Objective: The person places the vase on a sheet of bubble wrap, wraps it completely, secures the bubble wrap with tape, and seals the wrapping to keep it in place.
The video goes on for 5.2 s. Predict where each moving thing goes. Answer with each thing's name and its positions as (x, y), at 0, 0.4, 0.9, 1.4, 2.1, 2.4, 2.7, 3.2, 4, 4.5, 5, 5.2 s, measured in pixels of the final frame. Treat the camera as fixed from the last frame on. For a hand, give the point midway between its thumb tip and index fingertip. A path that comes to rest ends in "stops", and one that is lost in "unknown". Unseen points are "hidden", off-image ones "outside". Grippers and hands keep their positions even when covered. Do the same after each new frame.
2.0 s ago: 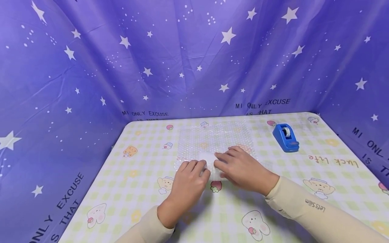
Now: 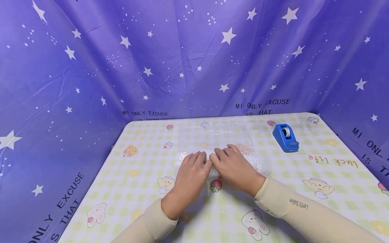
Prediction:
right hand: (222, 169) (223, 169) (224, 167) (223, 168) (224, 164) (224, 162) (225, 161) (228, 164) (228, 172) (228, 171) (228, 169) (227, 168)

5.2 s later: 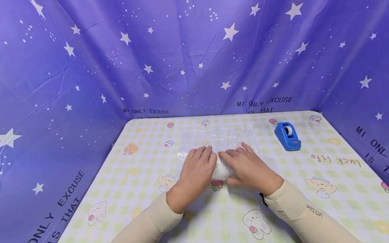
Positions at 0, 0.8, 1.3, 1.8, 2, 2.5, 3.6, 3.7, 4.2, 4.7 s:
left hand: (215, 163) (219, 171) (215, 163) (216, 163) (215, 163) (216, 162) (215, 157) (215, 157) stops

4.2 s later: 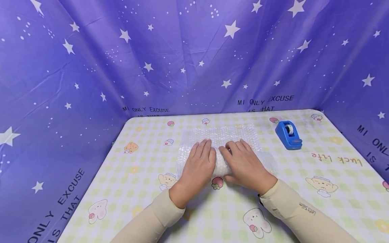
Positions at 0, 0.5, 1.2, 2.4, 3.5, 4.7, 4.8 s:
bubble wrap around a white vase: (220, 155) (220, 155) (220, 156) (221, 163) stops
left hand: (216, 153) (216, 153) (215, 158) (215, 174) (217, 172) (217, 166) (217, 165)

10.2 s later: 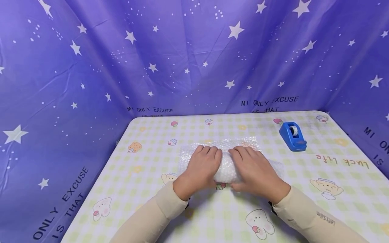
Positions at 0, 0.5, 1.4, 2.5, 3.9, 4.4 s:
left hand: (224, 171) (226, 170) (225, 169) (213, 165) (216, 162) (218, 161)
right hand: (236, 168) (234, 171) (229, 166) (230, 164) (231, 162) (232, 159)

